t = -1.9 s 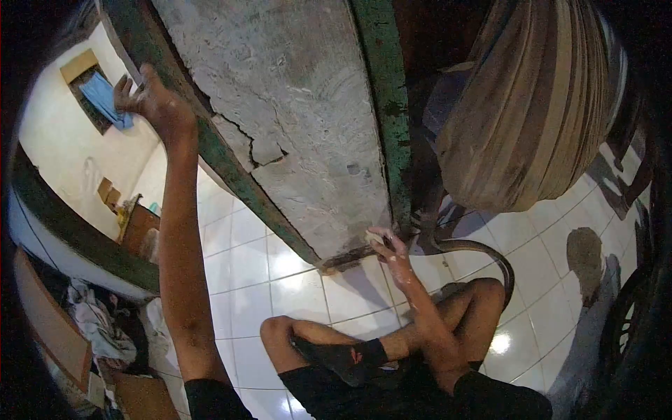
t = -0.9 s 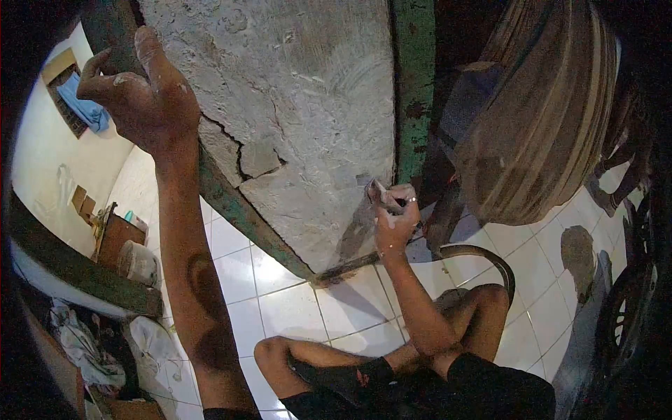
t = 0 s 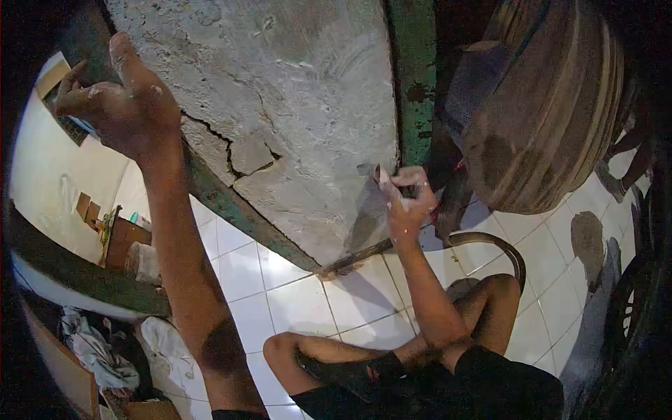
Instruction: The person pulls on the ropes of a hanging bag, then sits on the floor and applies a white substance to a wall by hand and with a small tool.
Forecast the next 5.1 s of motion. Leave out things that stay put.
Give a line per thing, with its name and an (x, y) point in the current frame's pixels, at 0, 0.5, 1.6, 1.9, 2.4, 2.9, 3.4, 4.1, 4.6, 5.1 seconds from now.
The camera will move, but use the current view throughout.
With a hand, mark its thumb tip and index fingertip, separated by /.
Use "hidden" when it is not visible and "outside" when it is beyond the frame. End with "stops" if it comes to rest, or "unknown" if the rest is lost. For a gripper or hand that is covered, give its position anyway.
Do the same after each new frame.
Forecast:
small folded piece of sandpaper: (383, 174) (381, 178) (379, 169) (379, 173) (381, 184) (380, 172) (381, 176) (396, 222) (416, 245) (406, 249)
left hand: (131, 31)/(90, 74) (133, 31)/(91, 72) (126, 37)/(93, 72) (127, 35)/(94, 71) (129, 33)/(96, 70) (134, 34)/(93, 73) (130, 34)/(93, 73) (126, 41)/(84, 71) (318, 176)/(272, 139) (343, 195)/(318, 155)
right hand: (382, 185)/(395, 186) (379, 186)/(395, 187) (380, 181)/(395, 181) (384, 180)/(398, 184) (382, 193)/(396, 193) (380, 182)/(398, 183) (383, 188)/(398, 186) (395, 225)/(408, 230) (420, 247)/(423, 246) (406, 251)/(411, 252)

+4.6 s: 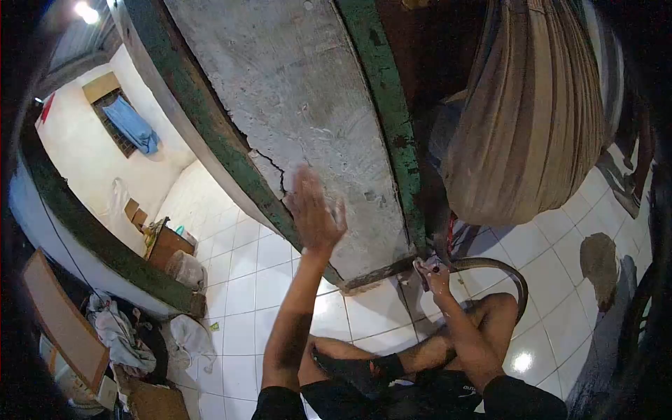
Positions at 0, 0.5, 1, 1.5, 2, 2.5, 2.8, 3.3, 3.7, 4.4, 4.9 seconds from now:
small folded piece of sandpaper: (424, 267) (415, 269) (416, 273) (411, 269) (396, 196) (389, 204) stops
left hand: (336, 197)/(308, 172) (355, 213)/(337, 184) (367, 256)/(356, 229) (332, 267)/(312, 257) (243, 110)/(216, 92) (240, 87)/(221, 73) (239, 86)/(219, 75) (237, 89)/(213, 80) (241, 90)/(218, 83) (245, 90)/(220, 86) (243, 89)/(214, 87)
right hand: (427, 269)/(430, 267) (415, 271)/(419, 272) (411, 274)/(420, 276) (409, 267)/(409, 263) (392, 198)/(398, 200) (389, 212)/(393, 204) (387, 211)/(393, 206) (388, 211)/(391, 208) (386, 211)/(389, 205) (383, 213)/(389, 206) (386, 208)/(391, 205)

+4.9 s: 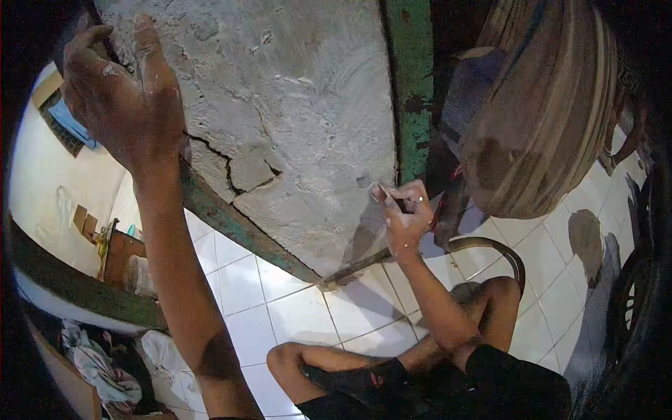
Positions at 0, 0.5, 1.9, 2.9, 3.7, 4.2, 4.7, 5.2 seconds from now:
small folded piece of sandpaper: (382, 192) (381, 192) (379, 189) (383, 188) (382, 192) (373, 189) (389, 207) (383, 195)
right hand: (383, 196)/(389, 192) (386, 202)/(391, 195) (387, 195)/(390, 199) (389, 195)/(394, 200) (385, 197)/(391, 201) (377, 194)/(384, 199) (387, 203)/(395, 209) (385, 194)/(395, 200)

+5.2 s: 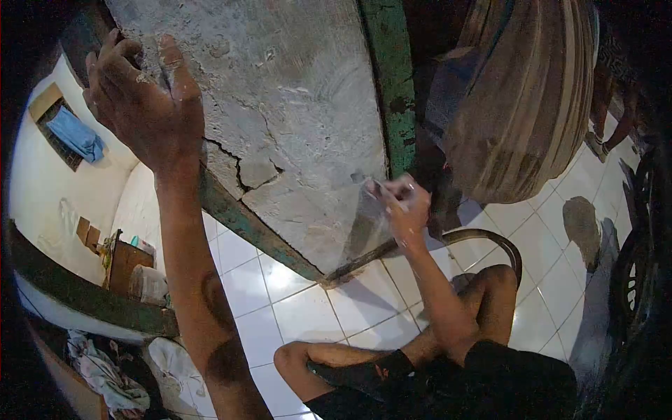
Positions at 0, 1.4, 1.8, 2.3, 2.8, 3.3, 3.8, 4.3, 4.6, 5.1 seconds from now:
small folded piece of sandpaper: (376, 188) (374, 178) (376, 190) (371, 180) (378, 196) (383, 189) (371, 182) (375, 174) (375, 183) (385, 195)
right hand: (377, 187)/(387, 192) (379, 188)/(389, 187) (381, 197)/(389, 198) (376, 193)/(380, 189) (375, 199)/(383, 199) (382, 193)/(391, 196) (377, 186)/(386, 193) (384, 190)/(389, 188) (385, 192)/(390, 195) (386, 199)/(392, 200)

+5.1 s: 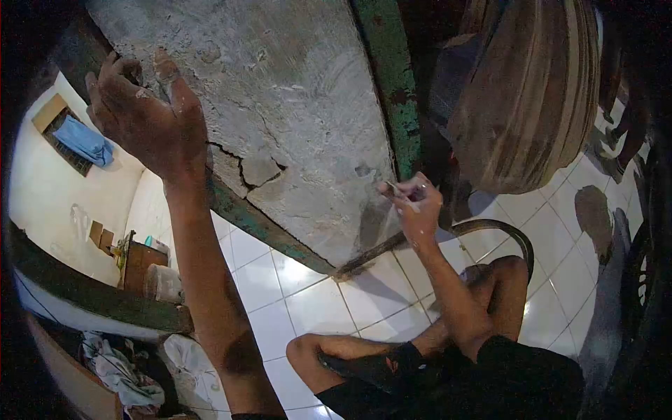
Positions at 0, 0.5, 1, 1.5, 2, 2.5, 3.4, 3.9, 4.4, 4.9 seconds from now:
small folded piece of sandpaper: (391, 188) (389, 190) (383, 169) (415, 137) (449, 248) (440, 249) (412, 267) (405, 273) (403, 276) (413, 245)
left hand: (168, 52)/(138, 60) (166, 53)/(137, 62) (169, 57)/(140, 64) (165, 57)/(136, 64) (374, 214)/(369, 175) (376, 213)/(372, 176) (411, 269)/(410, 268) (399, 273)/(399, 275) (394, 272)/(398, 274) (377, 270)/(384, 271)
right hand: (392, 191)/(399, 193) (386, 185)/(392, 189) (388, 177)/(396, 178) (414, 144)/(424, 156) (443, 241)/(452, 245) (429, 248)/(436, 250) (415, 269)/(419, 258) (410, 279)/(405, 266) (410, 283)/(404, 268) (406, 253)/(405, 239)

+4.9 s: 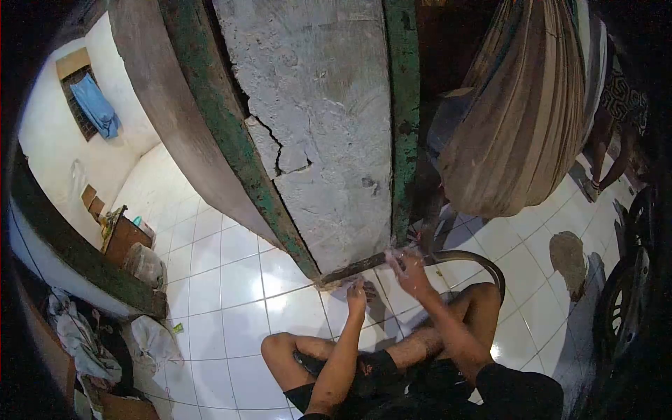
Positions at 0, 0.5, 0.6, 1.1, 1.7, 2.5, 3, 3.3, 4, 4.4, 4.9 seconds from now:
small folded piece of sandpaper: (397, 257) (375, 190) (376, 193) (373, 192) (372, 186) (372, 203) (373, 189) (377, 240) (387, 284) (387, 284) (385, 290)
left hand: (360, 281)/(366, 283) (350, 274)/(341, 273) (337, 270)/(321, 270) (334, 262)/(297, 264) (333, 266)/(300, 266) (336, 265)/(298, 267) (337, 268)/(299, 268) (334, 268)/(300, 268) (381, 284)/(379, 278) (380, 278)/(376, 276) (375, 290)/(375, 282)
right hand: (390, 263)/(390, 252) (375, 205)/(378, 180) (373, 209)/(378, 186) (363, 210)/(375, 186) (361, 206)/(374, 180) (359, 219)/(372, 193) (359, 210)/(375, 183) (375, 255)/(378, 233) (389, 282)/(387, 282) (390, 284)/(394, 280) (389, 287)/(397, 280)

